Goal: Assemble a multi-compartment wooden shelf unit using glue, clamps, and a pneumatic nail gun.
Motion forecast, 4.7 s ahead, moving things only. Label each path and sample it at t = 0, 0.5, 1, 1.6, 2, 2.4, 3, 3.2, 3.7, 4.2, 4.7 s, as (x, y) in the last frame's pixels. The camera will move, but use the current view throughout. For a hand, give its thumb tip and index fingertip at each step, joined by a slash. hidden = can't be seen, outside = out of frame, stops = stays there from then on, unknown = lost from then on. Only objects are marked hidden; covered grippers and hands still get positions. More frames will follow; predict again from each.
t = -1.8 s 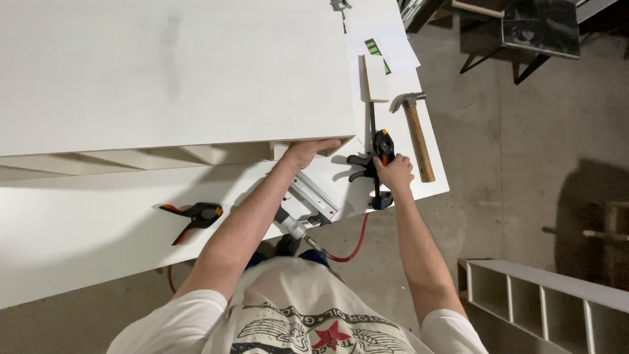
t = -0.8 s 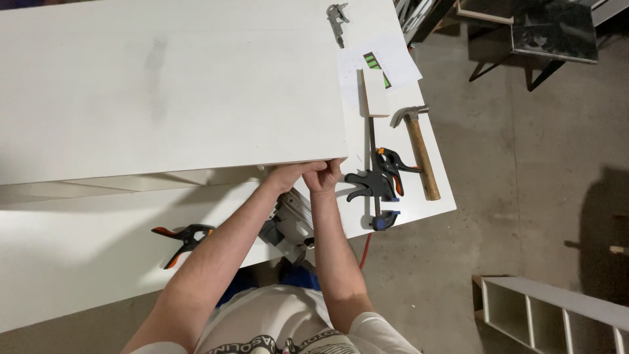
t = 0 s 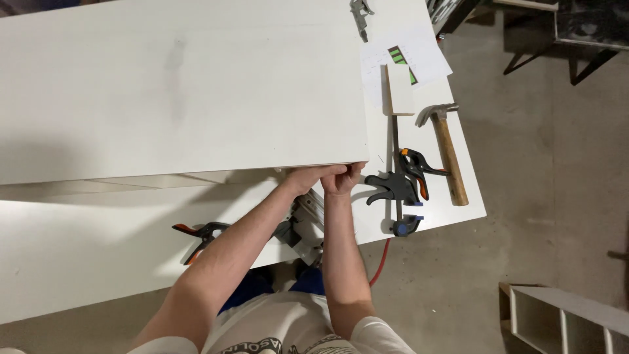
small white rectangular board: (322, 166) (323, 166) (317, 199) (236, 182) (240, 176) (248, 182) (243, 180) (244, 184) (239, 181) (235, 167) (231, 169)
left hand: (345, 156)/(341, 158) (348, 158)/(340, 161) (339, 192)/(339, 189) (233, 190)/(237, 194) (236, 181)/(244, 184) (246, 191)/(250, 192) (242, 187)/(251, 190) (241, 193)/(242, 202) (240, 189)/(246, 207) (228, 167)/(233, 171) (214, 169)/(221, 176)
right hand: (365, 160)/(351, 130) (363, 162)/(356, 144) (349, 183)/(332, 185) (240, 192)/(270, 178) (249, 182)/(269, 167) (263, 189)/(275, 179) (247, 188)/(275, 179) (251, 200)/(267, 185) (257, 192)/(256, 200) (259, 165)/(256, 174) (256, 161)/(259, 159)

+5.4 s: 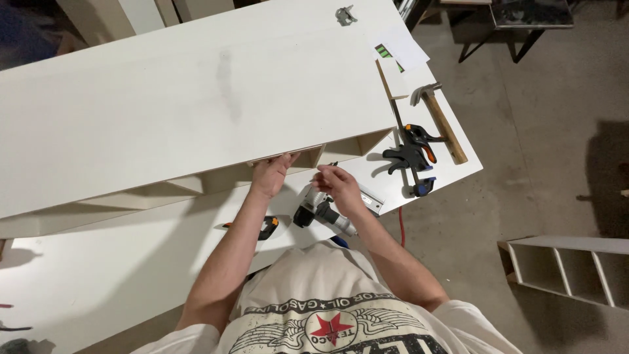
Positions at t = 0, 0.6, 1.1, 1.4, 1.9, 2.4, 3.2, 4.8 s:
black and orange spring clamp: (419, 137) (422, 135) (429, 122) (384, 188) (304, 181) (305, 170) stops
small white rectangular board: (287, 154) (282, 156) (282, 153) (284, 157) (281, 155) (273, 159) hidden hidden
pneumatic nail gun with red hose: (327, 207) (327, 207) (327, 207) (327, 207) (327, 207) (327, 207) (348, 204) (274, 110)
left hand: (290, 155)/(286, 147) (288, 156)/(283, 143) (292, 151)/(286, 144) (289, 159)/(285, 148) (291, 154)/(291, 155) (286, 160)/(280, 156) (235, 154)/(240, 165) (227, 154)/(234, 158)
right hand: (326, 170)/(322, 166) (416, 155)/(416, 151) (431, 134)/(440, 133) (376, 198)/(376, 200) (289, 198)/(296, 207) (319, 178)/(314, 197) (347, 231)/(355, 221) (257, 130)/(278, 121)

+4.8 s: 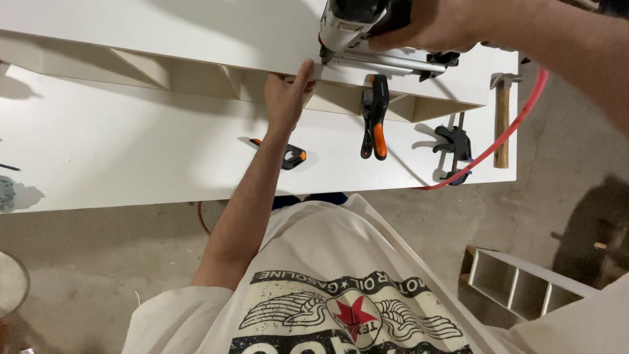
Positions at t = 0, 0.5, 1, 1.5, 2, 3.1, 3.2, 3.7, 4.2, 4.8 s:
pneumatic nail gun with red hose: (369, 29) (369, 31) (369, 34) (368, 36) (364, 39) (429, 188) (403, 183) (372, 162) (371, 162) (365, 166)
left hand: (311, 62)/(311, 70) (313, 63)/(316, 78) (311, 65)/(311, 71) (312, 65)/(311, 71) (311, 65)/(310, 69) (318, 92)/(305, 104) (332, 97)/(322, 85) (317, 163)/(309, 164) (249, 174)/(242, 181) (318, 135)/(326, 121)

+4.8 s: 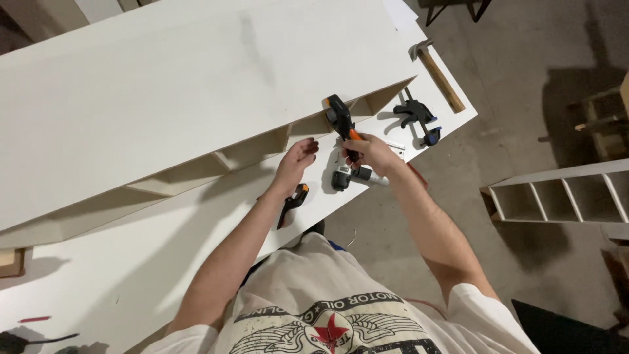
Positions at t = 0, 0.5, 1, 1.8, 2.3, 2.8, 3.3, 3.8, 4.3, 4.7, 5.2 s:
black and orange spring clamp: (342, 123) (382, 141) (368, 136) stops
small white rectangular board: hidden (324, 116) (329, 112) (325, 114) (322, 118) (319, 116) (311, 136) (287, 173) (252, 153) (266, 172) (250, 145)
left hand: (315, 156)/(314, 143) (345, 116)/(346, 109) (346, 104)/(348, 110) (339, 101)/(335, 110) (342, 108)/(333, 115) (341, 113)/(325, 120) (340, 131)/(319, 133) (301, 179)/(291, 171) (253, 166)/(258, 173) (268, 180)/(267, 185) (249, 143)/(249, 153)
right hand: (344, 143)/(344, 142) (380, 158)/(393, 147) (358, 128)/(357, 120) (350, 103)/(334, 83) (348, 107)/(333, 86) (346, 105)/(333, 86) (337, 128)/(326, 116) (315, 157)/(309, 147) (259, 159)/(267, 134) (286, 176)/(290, 164) (268, 145)/(270, 151)

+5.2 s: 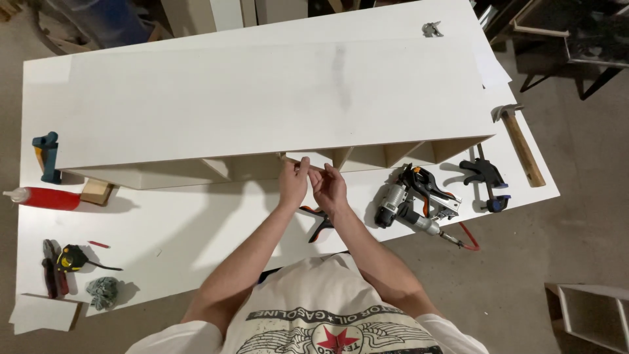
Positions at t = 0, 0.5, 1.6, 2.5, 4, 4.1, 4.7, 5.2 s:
black and orange spring clamp: (322, 220) (322, 220) (322, 220) (322, 220) (324, 206) (323, 205) (325, 197) (324, 177)
left hand: (310, 157)/(307, 166) (310, 147)/(310, 156) (306, 145)/(304, 145) (315, 154)/(313, 153) (317, 150)/(317, 149) (316, 150)/(317, 149) (317, 147)/(316, 150) (313, 161)/(320, 154)
right hand: (326, 164)/(326, 170) (337, 152)/(334, 155) (328, 142)/(329, 150) (328, 150)/(328, 146) (330, 225)/(340, 211) (311, 227)/(340, 210) (323, 215)/(322, 223) (324, 195)/(322, 199)

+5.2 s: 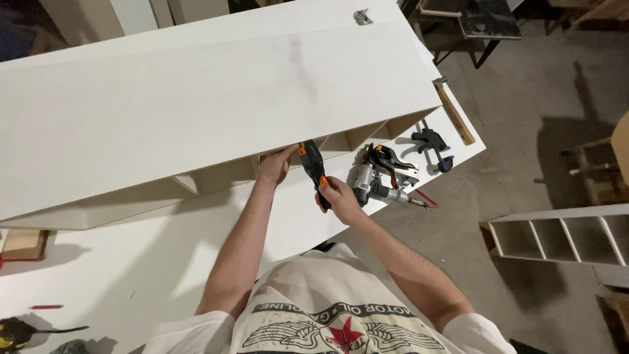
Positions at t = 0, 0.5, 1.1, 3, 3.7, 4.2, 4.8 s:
black and orange spring clamp: (313, 168) (309, 155) (319, 155) stops
pneumatic nail gun with red hose: (378, 183) (378, 183) (379, 172) (283, 100) (281, 100) (298, 94) (413, 171)
left hand: (292, 155)/(297, 147) (303, 138)/(296, 146) (253, 139)/(247, 151) (252, 139)/(255, 149) (251, 140)/(248, 148) (254, 140)/(257, 151) (254, 143)/(249, 155)
right hand: (319, 185)/(316, 189) (312, 166)/(309, 172) (381, 198)/(387, 181) (288, 111)/(295, 102) (286, 113)/(289, 90) (309, 106)/(295, 86) (424, 192)/(424, 177)

